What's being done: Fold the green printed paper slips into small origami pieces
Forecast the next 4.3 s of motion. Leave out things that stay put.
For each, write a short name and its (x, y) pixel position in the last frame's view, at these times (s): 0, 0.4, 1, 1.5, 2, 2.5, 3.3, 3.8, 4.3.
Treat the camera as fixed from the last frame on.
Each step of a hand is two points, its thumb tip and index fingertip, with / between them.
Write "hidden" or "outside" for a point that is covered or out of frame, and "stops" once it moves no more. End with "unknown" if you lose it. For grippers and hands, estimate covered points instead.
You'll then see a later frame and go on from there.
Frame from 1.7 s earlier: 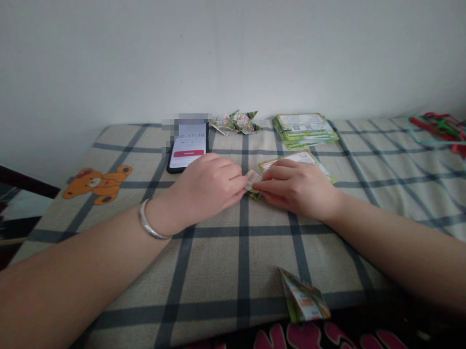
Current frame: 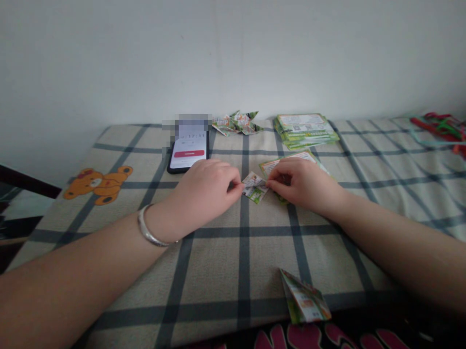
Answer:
left hand: (240, 184)/(233, 191) (246, 179)/(236, 187) (246, 178)/(233, 187) (243, 179)/(237, 181) (244, 180)/(242, 182) (246, 184)/(246, 182) (242, 191)/(244, 188) (239, 193)/(246, 189) (235, 195)/(247, 189)
right hand: (270, 183)/(279, 189) (268, 180)/(279, 187) (263, 183)/(257, 182) (262, 180)/(251, 178) (262, 181)/(253, 180) (260, 182)/(253, 180) (260, 185)/(252, 184) stops

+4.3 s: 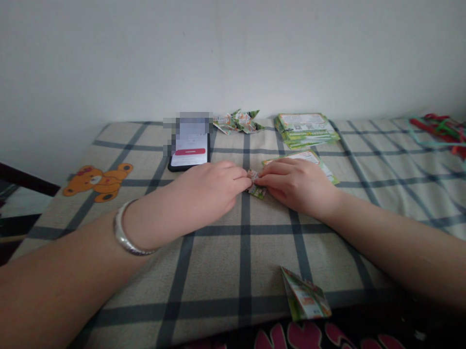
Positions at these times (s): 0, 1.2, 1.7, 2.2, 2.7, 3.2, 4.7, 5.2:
small folded green printed paper: (255, 185) (257, 185) (255, 184) (257, 183) (258, 183) (257, 184) (271, 177) (264, 179)
left hand: (237, 193)/(249, 187) (236, 192)/(246, 189) (234, 191)/(242, 189) (234, 189)/(241, 188) (243, 186)/(248, 180) (244, 183)/(254, 168) (251, 175)/(246, 177) (249, 182)/(251, 186)
right hand: (265, 185)/(257, 184) (272, 183)/(263, 184) (278, 181)/(270, 184) (274, 183)/(271, 183) (270, 184)/(269, 178) (267, 182)/(265, 178) (270, 182)/(267, 178) (276, 175)/(270, 174)

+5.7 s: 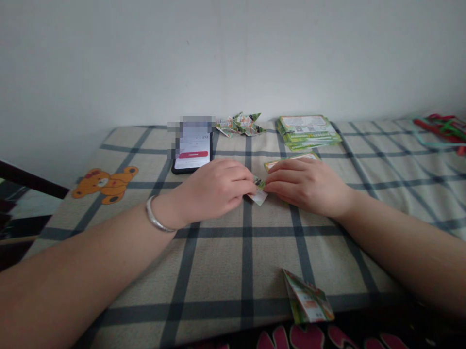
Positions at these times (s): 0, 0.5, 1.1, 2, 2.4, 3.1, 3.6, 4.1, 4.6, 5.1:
small folded green printed paper: (259, 191) (258, 190) (257, 191) (256, 188) (256, 183) (255, 181) (254, 181) stops
left hand: (245, 191)/(253, 194) (242, 187)/(247, 191) (247, 198)/(249, 194) (242, 188)/(241, 191) (241, 185)/(238, 191) (248, 182)/(239, 187) (247, 179)/(237, 186) (252, 188)/(243, 192) (249, 187)/(243, 190) (252, 188)/(250, 188)
right hand: (272, 192)/(267, 189) (272, 193)/(270, 194) (269, 202)/(262, 192) (271, 192)/(266, 188) (270, 188)/(272, 190) (265, 179)/(278, 186) (264, 180)/(276, 185) (266, 181)/(277, 184) (265, 188)/(261, 185) (263, 187)/(260, 187)

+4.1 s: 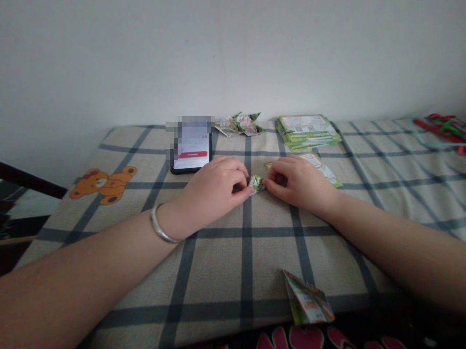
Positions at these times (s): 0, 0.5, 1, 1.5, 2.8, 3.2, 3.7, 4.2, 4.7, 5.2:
left hand: (251, 189)/(242, 193) (249, 187)/(243, 190) (252, 188)/(249, 188) (251, 195)/(250, 194) (245, 198)/(248, 199) (242, 200)/(250, 200) (238, 200)/(250, 201) (239, 199)/(246, 205) (244, 194)/(244, 199) (249, 196)/(254, 188)
right hand: (266, 181)/(277, 185) (265, 189)/(261, 186) (263, 188)/(260, 188) (264, 187)/(260, 189) (267, 193)/(266, 194) (272, 191)/(271, 193) unknown

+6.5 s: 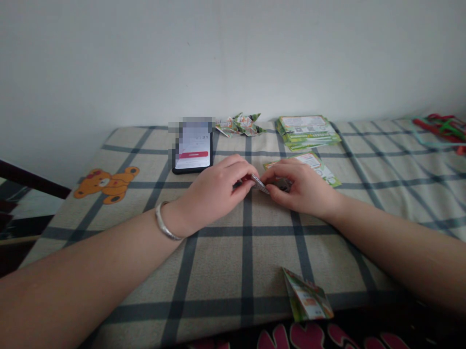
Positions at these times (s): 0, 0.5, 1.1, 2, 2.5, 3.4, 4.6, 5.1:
left hand: (250, 180)/(255, 181) (254, 179)/(257, 173) (255, 181)/(264, 171) (258, 187)/(262, 176) (259, 186)/(260, 177) (254, 191)/(258, 186) (250, 195)/(257, 198) (252, 195)/(256, 181)
right hand: (269, 188)/(260, 186) (269, 186)/(266, 188) (270, 187)/(267, 181) (268, 187)/(265, 183) (272, 184)/(269, 184) (270, 186)/(263, 187) (259, 197)/(263, 190) (257, 198)/(263, 185)

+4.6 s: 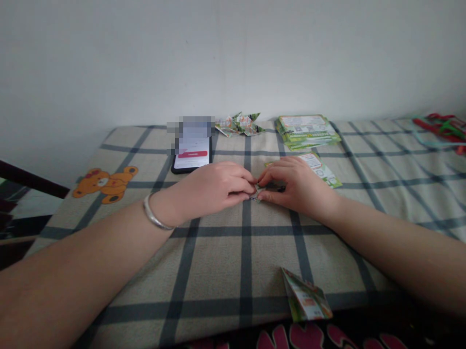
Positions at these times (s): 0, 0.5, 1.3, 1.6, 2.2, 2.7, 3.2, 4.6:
small folded green printed paper: (257, 191) (255, 189) (260, 184) (261, 185) (261, 187) (259, 182) (257, 179) (257, 185)
left hand: (249, 195)/(256, 198) (251, 194)/(255, 181) (255, 184)/(252, 182) (258, 188)/(256, 185) (260, 188)/(255, 194) (257, 185)/(253, 179) (257, 187)/(248, 191) (252, 184)/(251, 187)
right hand: (258, 197)/(262, 189) (256, 197)/(262, 185) (260, 190)/(259, 186) (262, 190)/(264, 189) (263, 190)/(263, 191) (263, 182)/(268, 187) (266, 179)/(269, 184) (262, 186)/(261, 186)

